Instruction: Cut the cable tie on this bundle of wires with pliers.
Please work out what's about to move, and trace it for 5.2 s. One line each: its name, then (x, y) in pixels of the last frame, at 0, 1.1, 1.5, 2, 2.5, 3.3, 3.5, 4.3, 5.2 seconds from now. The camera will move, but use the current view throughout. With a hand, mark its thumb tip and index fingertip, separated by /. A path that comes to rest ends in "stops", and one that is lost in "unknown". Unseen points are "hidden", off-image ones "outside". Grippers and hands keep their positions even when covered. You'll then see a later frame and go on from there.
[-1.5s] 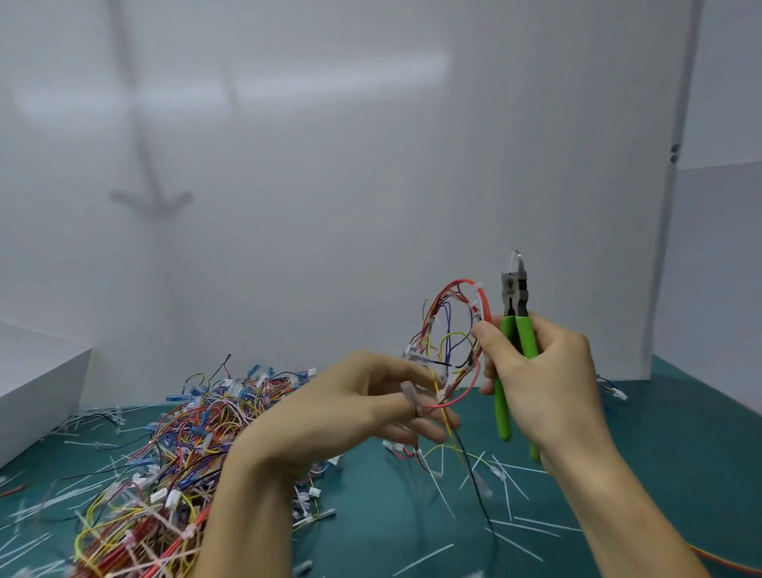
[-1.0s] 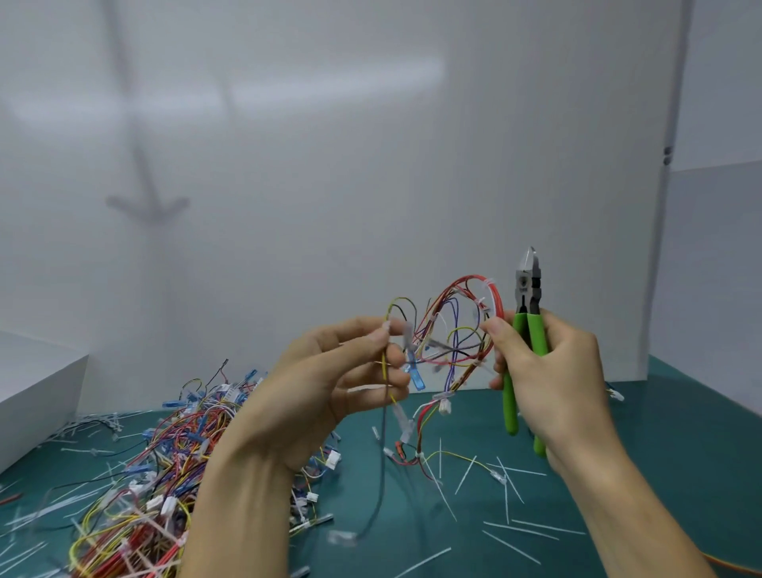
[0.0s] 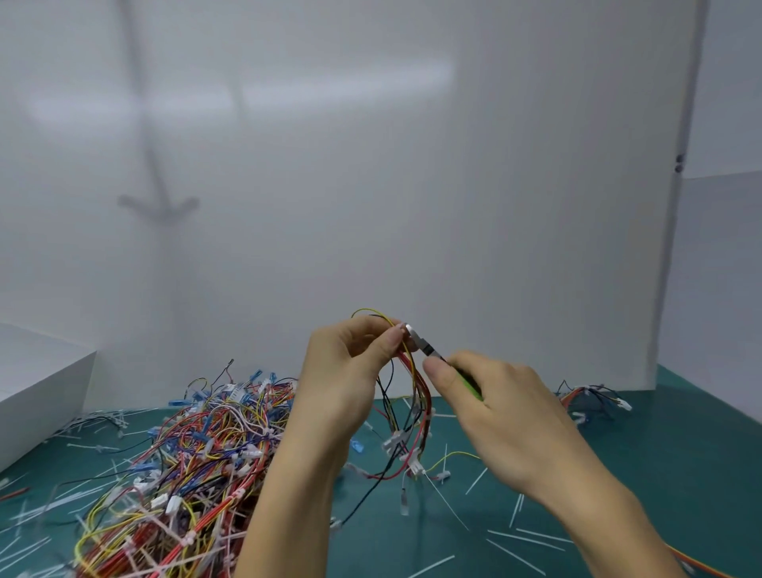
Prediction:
green-handled cutting pliers: (450, 368) (456, 378) (469, 382) (503, 351) (510, 341) (472, 362) (456, 380) stops
multicolored wire bundle: (411, 387) (399, 393) (407, 391) (426, 373) (447, 375) (395, 370) (394, 370) (402, 366) (400, 364)
left hand: (403, 330)/(417, 341) (401, 339)/(412, 348) (391, 330)/(400, 346) (341, 324)/(345, 348) (419, 387)/(421, 375) (404, 345)/(406, 342) (396, 339)/(397, 336) (409, 332)/(405, 326) (403, 333)/(401, 323)
right hand: (431, 354)/(461, 401) (430, 364)/(465, 402) (446, 335)/(432, 388) (455, 354)/(466, 370) (465, 344)/(467, 355) (448, 346)/(447, 388) (428, 368)/(466, 407) (428, 358)/(465, 401) (428, 357)/(455, 407)

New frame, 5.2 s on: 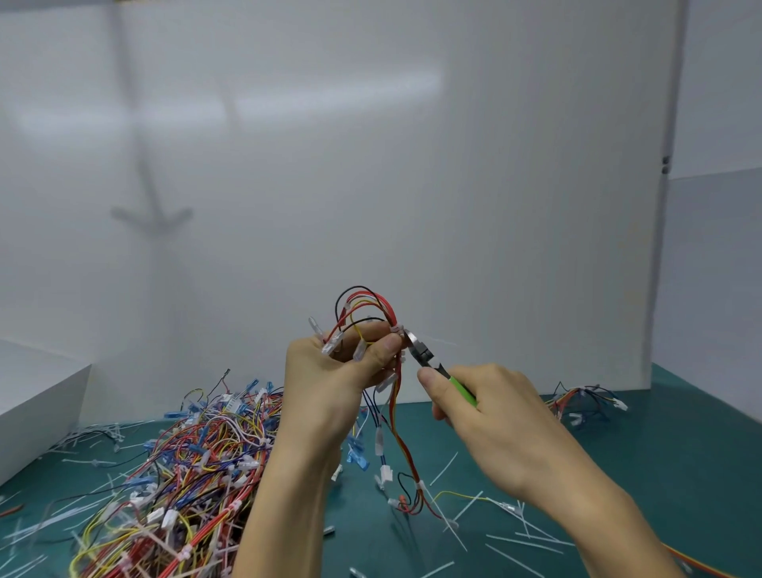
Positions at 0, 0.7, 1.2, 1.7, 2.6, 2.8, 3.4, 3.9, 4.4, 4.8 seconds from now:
green-handled cutting pliers: (454, 383) (467, 366) (450, 363) (438, 372) (417, 353) (416, 351) (416, 354) (446, 379) (477, 355) (497, 345)
multicolored wire bundle: (393, 372) (391, 375) (414, 385) (410, 384) (394, 374) (395, 374) (393, 374) (398, 376) (428, 385) (468, 386)
left hand: (395, 340)/(393, 330) (386, 325)/(389, 324) (424, 365)/(405, 338) (412, 342)/(416, 347) (386, 329)/(385, 318) (387, 330)/(382, 317) (389, 335)/(385, 317) (400, 336)/(391, 320) (423, 334)/(419, 311) (470, 383)/(479, 381)
right hand: (419, 364)/(449, 412) (420, 363)/(420, 388) (407, 377)/(428, 396) (396, 379)/(410, 388) (426, 355)/(415, 409) (425, 358)/(424, 408) (420, 360)/(438, 417) (442, 333)/(416, 398) (425, 358)/(433, 369) (454, 342)/(460, 352)

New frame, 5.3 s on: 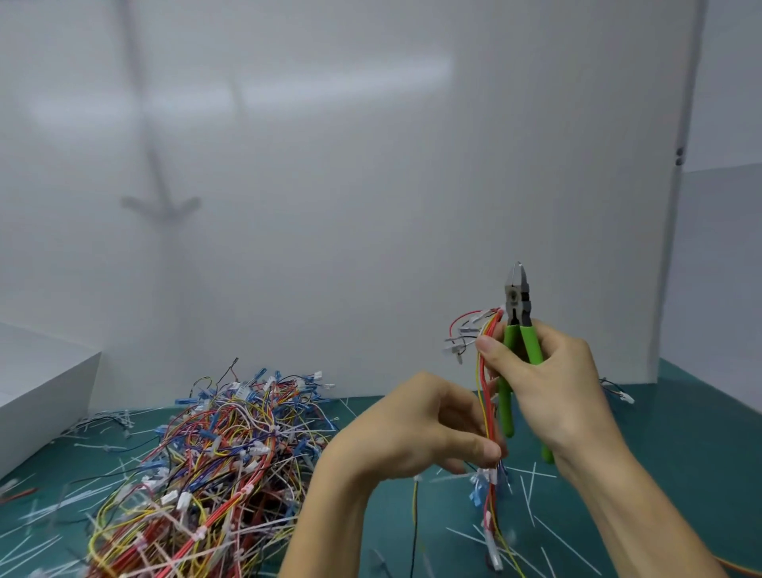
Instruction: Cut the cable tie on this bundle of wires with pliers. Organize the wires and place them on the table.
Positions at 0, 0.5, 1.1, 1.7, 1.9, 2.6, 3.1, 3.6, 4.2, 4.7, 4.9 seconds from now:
green-handled cutting pliers: (522, 336) (482, 366) (470, 390) (470, 390) (463, 381) (497, 346) (444, 415) (472, 378) (591, 498) (529, 498) (529, 498)
multicolored wire bundle: (487, 411) (421, 402) (402, 404) (403, 403) (403, 399) (466, 405) (412, 409) (382, 428) (369, 384) (409, 368) (458, 352)
left hand: (493, 448)/(495, 441) (418, 355)/(418, 366) (399, 348)/(402, 358) (399, 347)/(403, 357) (401, 346)/(410, 349) (446, 409)/(468, 408) (370, 330)/(421, 372) (399, 392)/(419, 371) (381, 387)/(383, 301) (415, 406)/(433, 314) (445, 434)/(482, 357)
right hand: (476, 333)/(485, 348) (448, 362)/(476, 396) (440, 386)/(483, 411) (436, 382)/(481, 413) (438, 370)/(464, 420) (447, 346)/(452, 346) (408, 445)/(392, 430) (436, 366)/(437, 392) (496, 472)/(522, 456) (493, 305)/(441, 334) (517, 275)/(467, 299)

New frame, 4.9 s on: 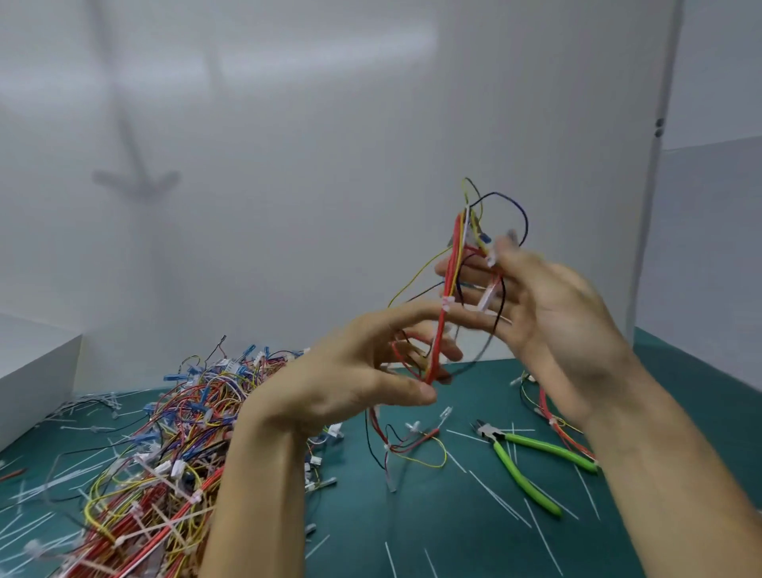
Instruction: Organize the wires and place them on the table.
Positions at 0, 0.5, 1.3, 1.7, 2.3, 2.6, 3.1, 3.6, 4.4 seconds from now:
multicolored wire bundle: (445, 312) (462, 328) (441, 355) (436, 344) (480, 306) (490, 300) (496, 296) (487, 306) (478, 309)
left hand: (433, 391)/(468, 316) (409, 414)/(414, 319) (393, 250)/(397, 257) (379, 235)/(378, 238) (423, 325)/(412, 322) (423, 369)/(422, 367) (398, 358)/(383, 377) (365, 339)/(349, 339) (338, 279)/(334, 288)
right hand: (502, 234)/(453, 261) (478, 262)/(454, 234) (451, 293)/(419, 255) (398, 301)/(412, 320) (468, 250)/(456, 266) (488, 241)/(477, 250) (495, 236)/(482, 244) (484, 237)/(473, 242) (470, 244)/(459, 249)

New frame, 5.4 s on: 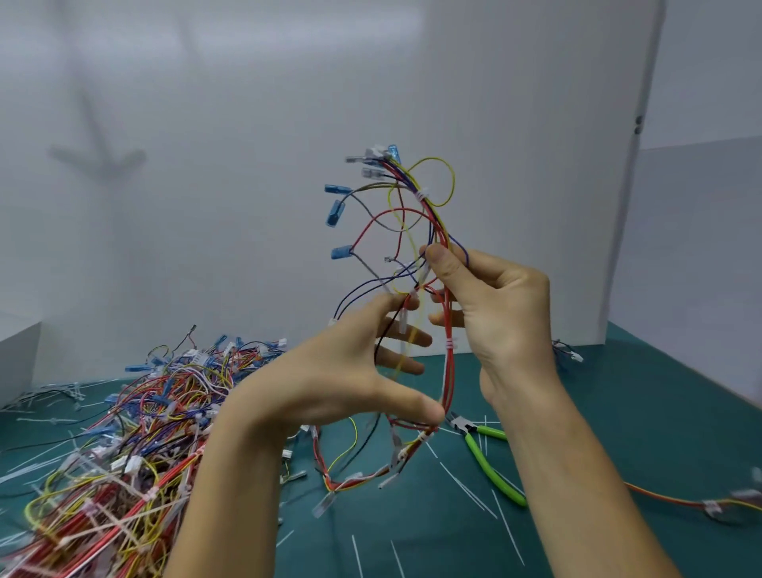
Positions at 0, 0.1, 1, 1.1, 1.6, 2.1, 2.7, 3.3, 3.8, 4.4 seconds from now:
multicolored wire bundle: (446, 312) (449, 315) (390, 278) (393, 271) (435, 313) (393, 289) (363, 308) (380, 270) (393, 235) (418, 261)
left hand: (442, 412)/(427, 310) (455, 392)/(433, 308) (367, 248)/(357, 244) (364, 246)/(364, 248) (411, 304)/(428, 337) (374, 320)/(380, 314) (347, 272)/(351, 265) (404, 350)/(435, 322) (325, 297)/(367, 324) (287, 291)/(301, 300)
right hand: (429, 245)/(428, 245) (428, 245)/(429, 246) (397, 325)/(395, 336) (398, 313)/(394, 323) (448, 257)/(437, 261) (462, 253)/(449, 263) (383, 376)/(369, 368) (397, 287)/(389, 286) (453, 237)/(434, 237) (513, 306)/(507, 335)

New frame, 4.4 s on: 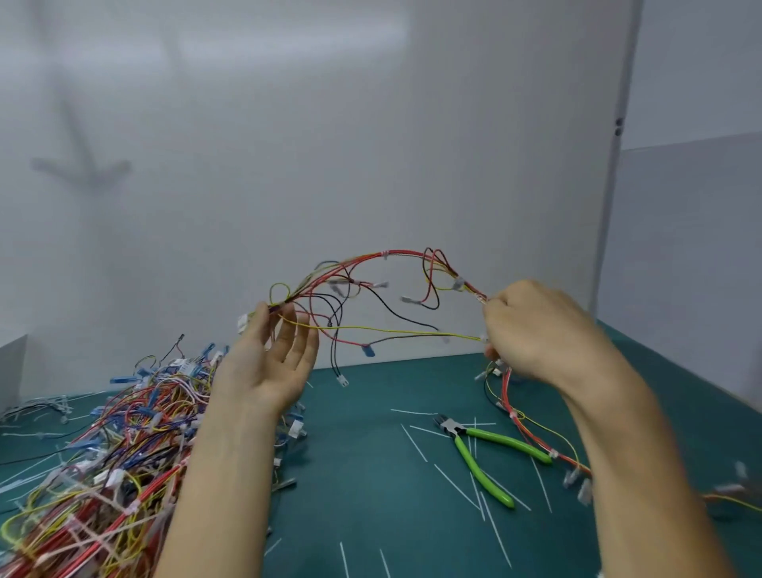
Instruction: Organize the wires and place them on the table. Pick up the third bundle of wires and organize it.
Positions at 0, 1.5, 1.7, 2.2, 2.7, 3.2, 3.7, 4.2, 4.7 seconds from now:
multicolored wire bundle: (387, 268) (560, 347) (581, 361) (567, 366) stops
multicolored wire bundle: hidden hidden hidden hidden hidden hidden (205, 386) (248, 288) (420, 303)
left hand: (272, 299)/(285, 308) (339, 286)/(354, 265) (321, 279)/(336, 259) (301, 276)/(317, 256) (198, 382)/(185, 371) (177, 391)/(159, 367) (255, 444)/(222, 395) (261, 279)/(265, 276) (377, 274)/(394, 240)
right hand: (495, 309)/(491, 338) (485, 335)/(529, 296) (475, 357)/(536, 331) (474, 331)/(484, 313) (342, 325)/(337, 318) (337, 324)/(326, 322) (332, 324)/(319, 333) (331, 306)/(317, 324) (419, 240)/(403, 238)

